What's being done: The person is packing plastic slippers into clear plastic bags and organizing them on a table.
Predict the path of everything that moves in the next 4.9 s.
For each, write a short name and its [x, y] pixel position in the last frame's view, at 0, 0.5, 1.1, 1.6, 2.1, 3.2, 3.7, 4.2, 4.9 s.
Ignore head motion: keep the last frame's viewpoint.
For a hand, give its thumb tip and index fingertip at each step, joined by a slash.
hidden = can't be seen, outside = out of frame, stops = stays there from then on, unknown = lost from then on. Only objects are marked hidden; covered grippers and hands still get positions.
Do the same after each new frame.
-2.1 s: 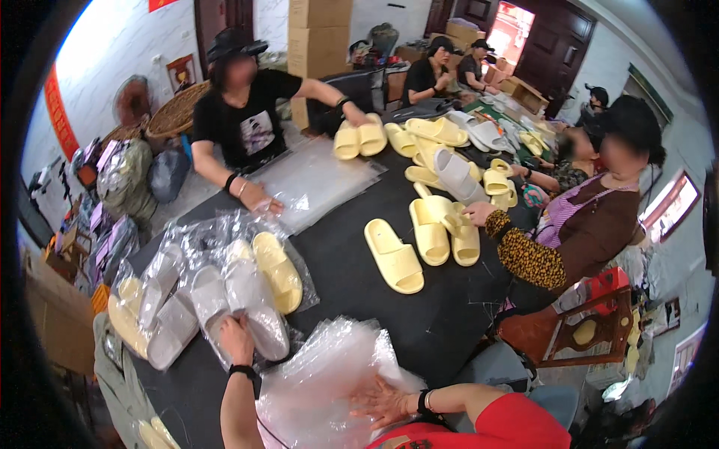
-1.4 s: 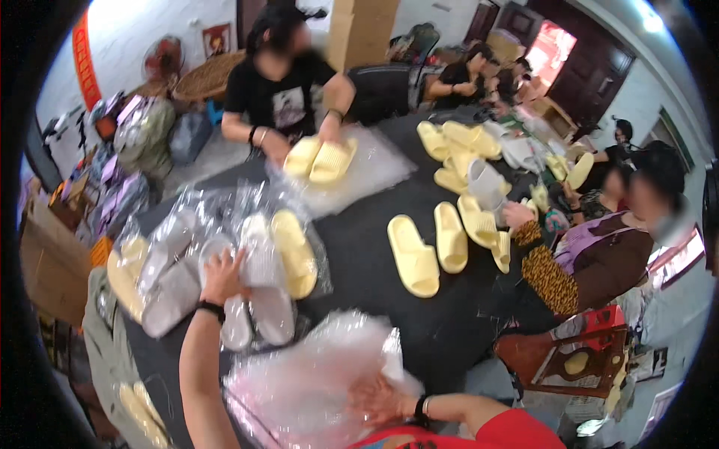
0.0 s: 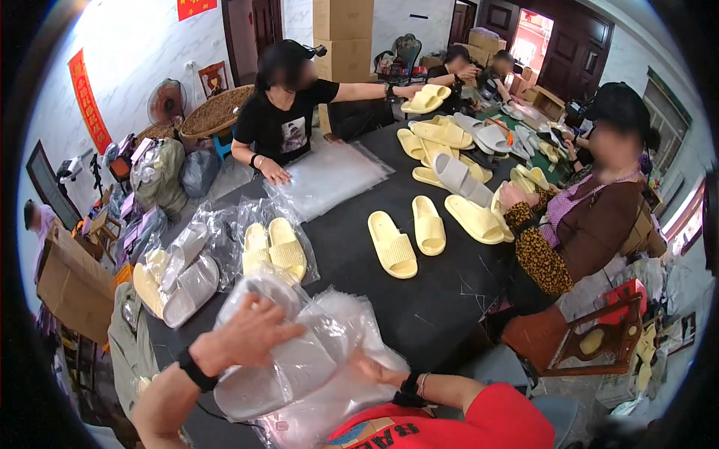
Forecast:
pair of grey slippers: [273, 348] [322, 370] [318, 367] [316, 371] [317, 366] [309, 380] [195, 398] [321, 344] [317, 381]
clear plastic bag: [286, 342] [321, 371] [316, 374] [319, 373] [320, 367] [322, 373] [319, 373] [319, 376] hidden
left hand: [270, 347]/[301, 329] [284, 385]/[277, 363] [276, 399]/[260, 383] [269, 396]/[266, 387] [305, 385]/[295, 365] [315, 387]/[311, 376] [194, 402]/[185, 398] [327, 348]/[318, 343] [319, 385]/[316, 373]
right hand: [349, 371]/[338, 357] [377, 360]/[370, 345] [381, 355]/[377, 337] [378, 359]/[378, 338] [377, 354]/[381, 339] [393, 346]/[393, 341] [392, 352]/[391, 338] [390, 374]/[387, 370] [387, 376]/[379, 356]

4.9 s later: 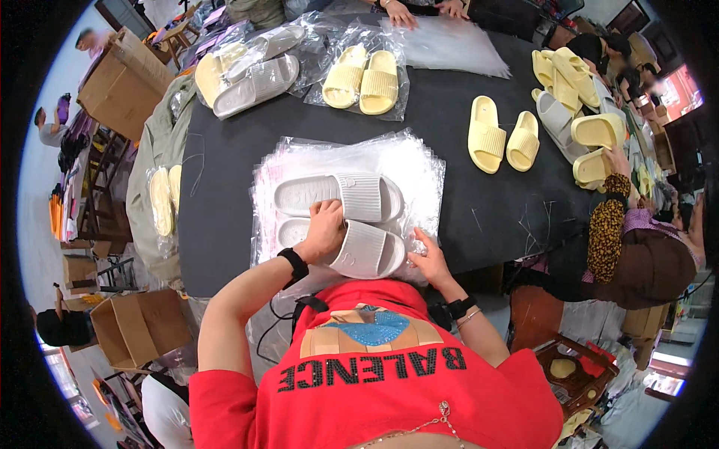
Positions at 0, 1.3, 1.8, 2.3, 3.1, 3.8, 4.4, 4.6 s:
pair of grey slippers: [340, 221] [357, 190] [366, 198] [403, 174] [494, 104] stops
left hand: [343, 225]/[347, 211] [346, 197]/[350, 186] [357, 209]/[365, 195] [353, 203]/[357, 178] [286, 226]/[261, 203] [289, 226]/[256, 210] [337, 290]/[345, 252] [334, 286]/[346, 254]
right hand: [411, 254]/[415, 229] [378, 253]/[378, 221] [423, 218]/[431, 185] [435, 200]/[437, 182] [415, 232]/[434, 205] [404, 250]/[433, 221] [392, 280]/[395, 241] [395, 282]/[391, 245]

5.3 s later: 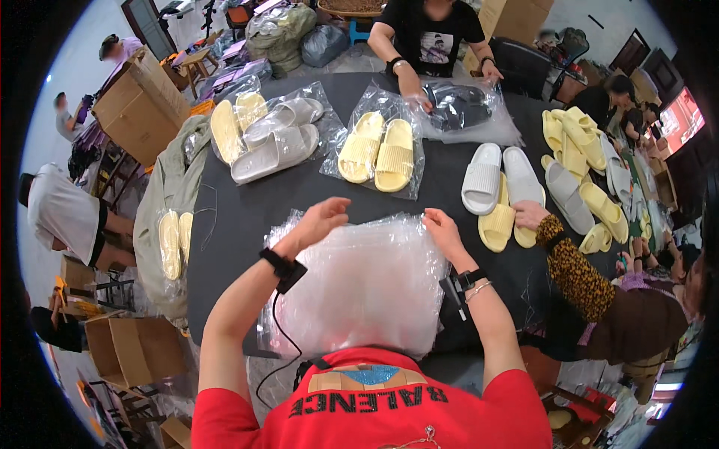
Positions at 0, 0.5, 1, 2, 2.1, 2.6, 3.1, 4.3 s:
pair of yellow slippers: [377, 152] [377, 152] [385, 162] [358, 291] [358, 291] [361, 293] [373, 291] [242, 282]
clear plastic bag: [377, 144] [377, 144] [384, 155] [358, 291] [358, 291] [364, 291] [367, 291] [356, 294]
left hand: [344, 221]/[346, 204] [332, 174]/[322, 163] [358, 192]/[356, 194] [318, 307]/[325, 302] [285, 281]/[290, 274] [324, 311]/[336, 284] [363, 302]/[377, 283] [231, 279]/[230, 271]
right hand: [424, 222]/[426, 214] [418, 201]/[427, 201] [424, 196]/[425, 196] [437, 271]/[441, 259] [438, 286]/[442, 274] [432, 309]/[442, 289] [425, 305]/[431, 299] [425, 330]/[425, 322]

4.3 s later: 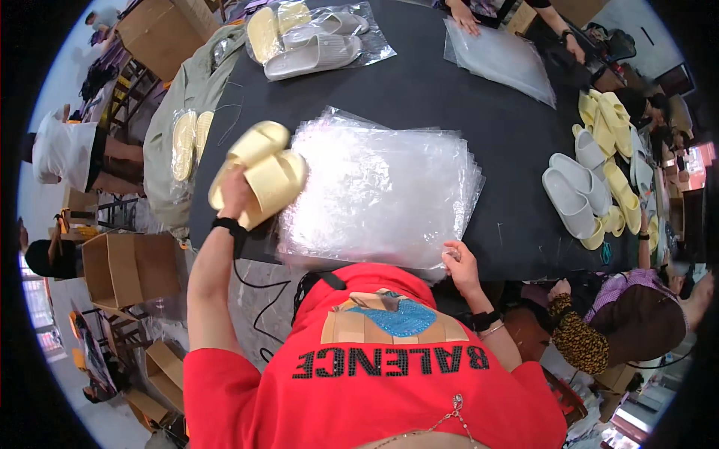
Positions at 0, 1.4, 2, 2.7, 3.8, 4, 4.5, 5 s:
pair of yellow slippers: [258, 174] [393, 186] [415, 204] [414, 207] [541, 145] stops
left hand: [246, 173]/[247, 165] [398, 184]/[406, 182] [433, 211]/[444, 205] [440, 217]/[453, 201] [344, 215]/[351, 192] [298, 196]/[278, 170] [296, 187]/[283, 175] [308, 198]/[280, 181]
right hand: [443, 255]/[443, 247] [449, 229]/[475, 191] [468, 249]/[472, 230] [459, 255]/[458, 232] [490, 202]/[516, 184] [449, 235]/[474, 212] [453, 239]/[469, 224] [436, 230]/[457, 220]

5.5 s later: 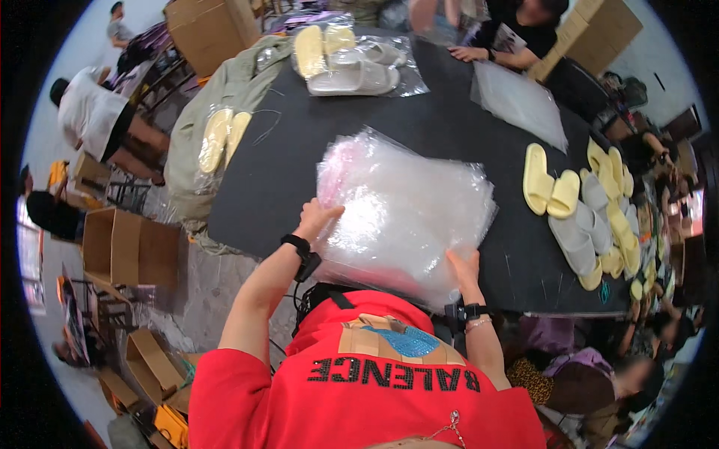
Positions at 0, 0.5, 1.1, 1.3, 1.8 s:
stack of clear plastic bags: [399, 219] [400, 216] [398, 218] [386, 212] [387, 210]
left hand: [341, 210]/[328, 204] [340, 210]/[323, 205] [333, 216]/[338, 205] [323, 209]/[319, 191] [358, 271]/[377, 240]
right hand: [448, 254]/[463, 248] [447, 254]/[464, 245] [445, 251]/[458, 245] [434, 249]/[450, 242] [404, 283]/[416, 251]

